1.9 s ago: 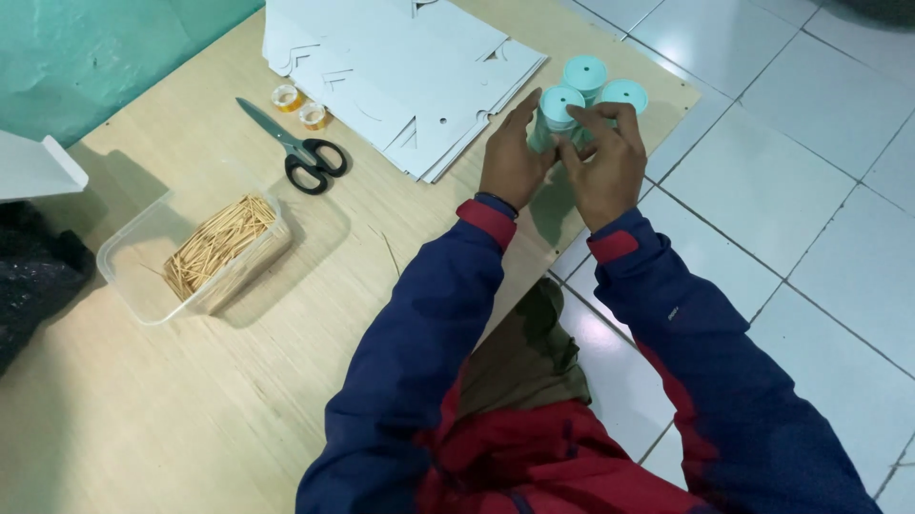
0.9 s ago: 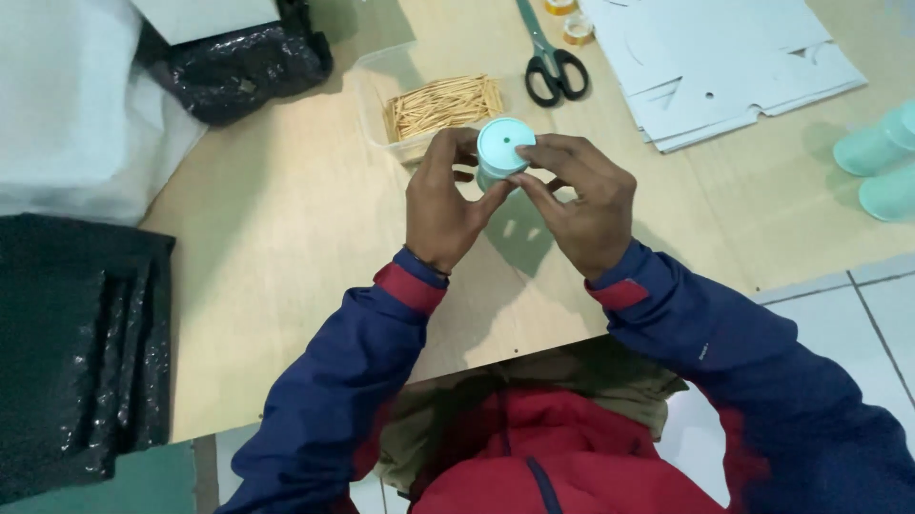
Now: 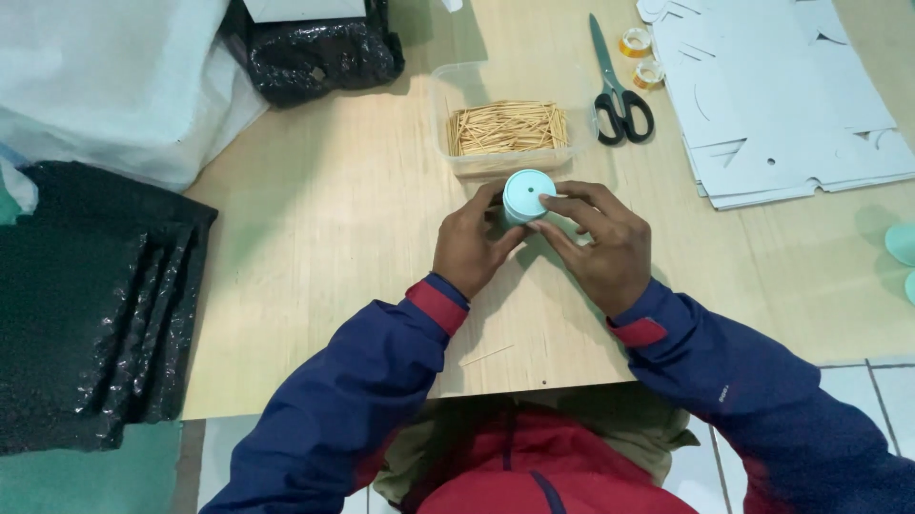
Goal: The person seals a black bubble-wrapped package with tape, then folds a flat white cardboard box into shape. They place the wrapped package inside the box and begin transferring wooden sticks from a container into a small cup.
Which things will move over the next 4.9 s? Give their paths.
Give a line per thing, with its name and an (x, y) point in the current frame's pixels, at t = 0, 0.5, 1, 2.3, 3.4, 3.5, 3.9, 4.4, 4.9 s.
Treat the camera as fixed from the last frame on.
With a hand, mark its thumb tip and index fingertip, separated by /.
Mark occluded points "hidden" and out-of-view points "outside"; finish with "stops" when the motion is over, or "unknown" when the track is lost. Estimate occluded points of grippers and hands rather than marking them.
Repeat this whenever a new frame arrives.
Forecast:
light blue lid with a hole: (530, 191) (530, 191) (535, 183) (597, 196) stops
clear plastic container of wooden sticks: (506, 120) (506, 120) (506, 120) (506, 119) (507, 140) stops
left hand: (529, 227)/(510, 184) (526, 229)/(510, 186) (528, 229)/(508, 185) (437, 120)/(422, 94) (484, 161)/(487, 148) (484, 165)/(481, 149) (482, 156)/(484, 149) (480, 133)/(494, 143) (518, 143)/(509, 104)
right hand: (536, 219)/(543, 198) (508, 217)/(527, 166) (522, 203)/(544, 154) (586, 110)/(597, 87) (536, 151)/(531, 142) (533, 160)/(530, 149) (528, 144)/(527, 140) (516, 129)/(519, 124) (513, 120)/(518, 96)

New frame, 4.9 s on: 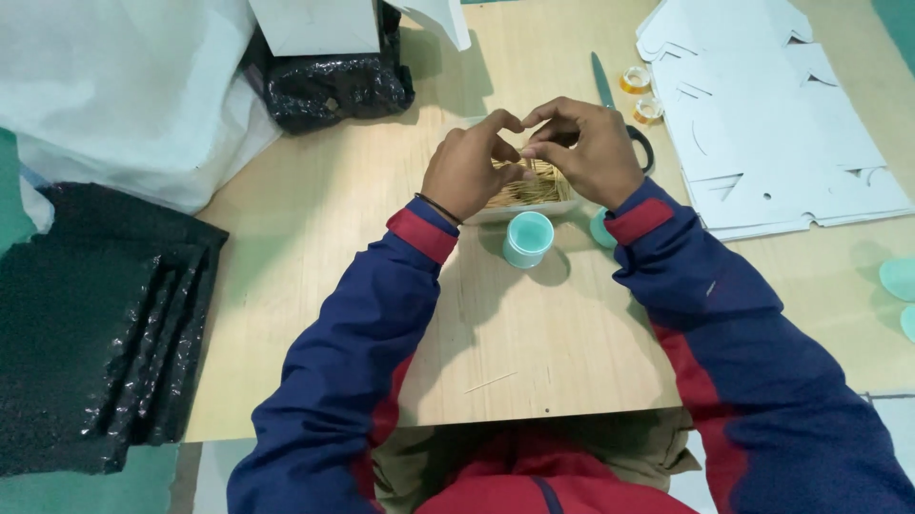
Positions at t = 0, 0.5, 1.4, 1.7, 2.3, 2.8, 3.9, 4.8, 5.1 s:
small bunch of wooden sticks: (520, 156) (521, 150) (539, 164) (538, 169) (540, 180) (537, 187) (530, 224) (529, 234) (529, 234)
left hand: (526, 172)/(517, 135) (526, 164)/(511, 128) (553, 179)/(516, 149) (552, 182)/(504, 160) (551, 189)/(513, 171) (547, 194)/(517, 167) (523, 217)/(532, 213) (492, 177)/(497, 176) (474, 167)/(490, 180)
right hand: (522, 151)/(526, 129) (521, 141)/(533, 127) (541, 160)/(557, 117) (543, 163)/(575, 119) (542, 173)/(576, 116) (547, 177)/(580, 127) (539, 208)/(539, 206) (544, 158)/(548, 155) (526, 162)/(524, 159)

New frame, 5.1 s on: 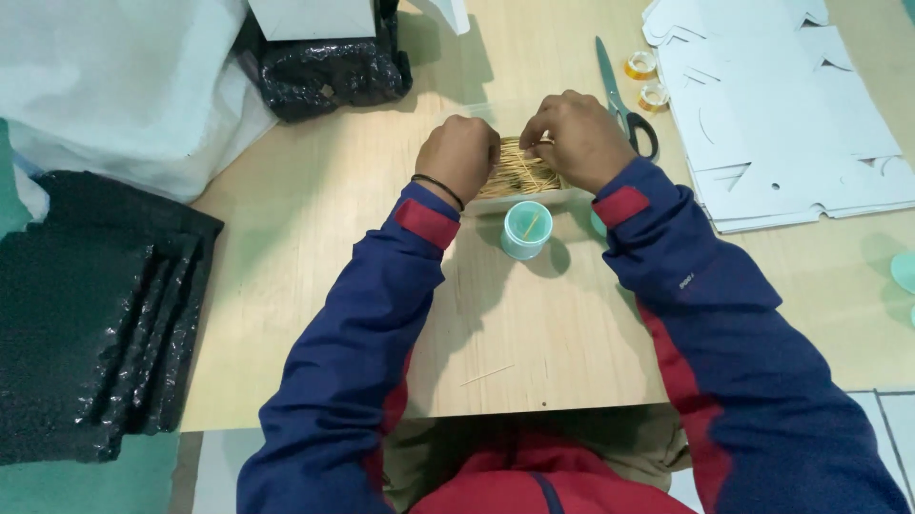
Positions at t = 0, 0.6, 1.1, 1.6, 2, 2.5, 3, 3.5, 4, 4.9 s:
small bunch of wooden sticks: hidden hidden (515, 142) (522, 126) (522, 119) (522, 110) (520, 103) (514, 102) (515, 101) (528, 113)
left hand: (477, 155)/(493, 168) (479, 163)/(491, 173) (478, 142)/(495, 154) (510, 135)/(510, 135) (525, 128)/(516, 127) (528, 119)/(506, 94) (530, 105)/(507, 63) (517, 98)/(515, 89) (518, 92)/(521, 92) (536, 124)/(523, 69)
right hand: (530, 149)/(528, 147) (529, 171)/(530, 164) (521, 145)/(528, 140) (523, 127)/(530, 122) (524, 112)/(534, 113) (529, 104)/(538, 60) (524, 99)/(533, 63) (512, 111)/(523, 74) (513, 101)/(535, 67) (534, 110)/(547, 72)

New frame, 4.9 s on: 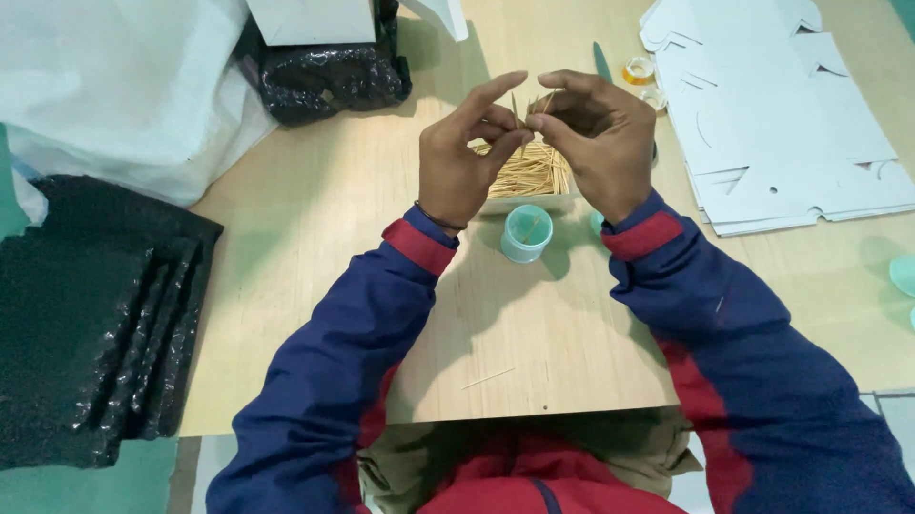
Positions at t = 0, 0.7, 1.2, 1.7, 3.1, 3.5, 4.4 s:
small bunch of wooden sticks: (523, 123) (533, 198) (525, 224) (523, 234) stops
small bunch of wooden sticks: hidden hidden hidden hidden (509, 154) (516, 153) (522, 139)
left hand: (531, 133)/(518, 80) (534, 206)/(536, 168) (518, 212)/(535, 202) (495, 175)/(506, 169) (492, 153)/(501, 151) (507, 152)/(504, 148) (521, 143)/(504, 116)
right hand: (529, 120)/(541, 84) (537, 195)/(543, 168) (539, 202)/(533, 197) (556, 172)/(560, 168) (516, 153)/(516, 147) (511, 141)/(519, 145) (516, 122)/(519, 100)

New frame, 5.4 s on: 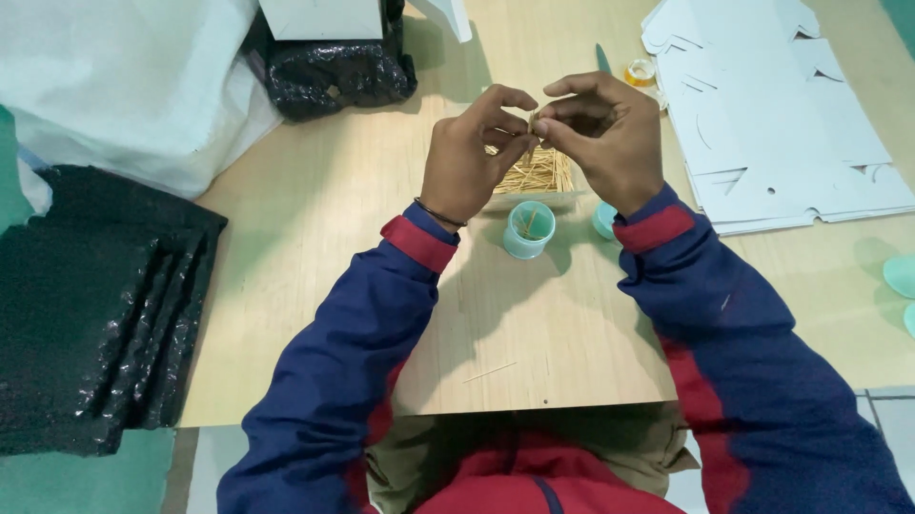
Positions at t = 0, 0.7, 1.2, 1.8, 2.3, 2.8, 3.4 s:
small bunch of wooden sticks: (533, 131) (540, 205) (528, 220) stops
left hand: (534, 144)/(529, 114) (533, 206)/(536, 194) (522, 203)/(523, 196) (514, 183)/(518, 179) (481, 152)/(481, 150) (490, 173)/(483, 158) (502, 128)/(504, 130)
right hand: (535, 125)/(549, 95) (542, 197)/(543, 184) (542, 202)/(541, 197) (554, 141)/(558, 136) (526, 160)/(524, 155) (527, 170)/(525, 166) (524, 132)/(514, 125)

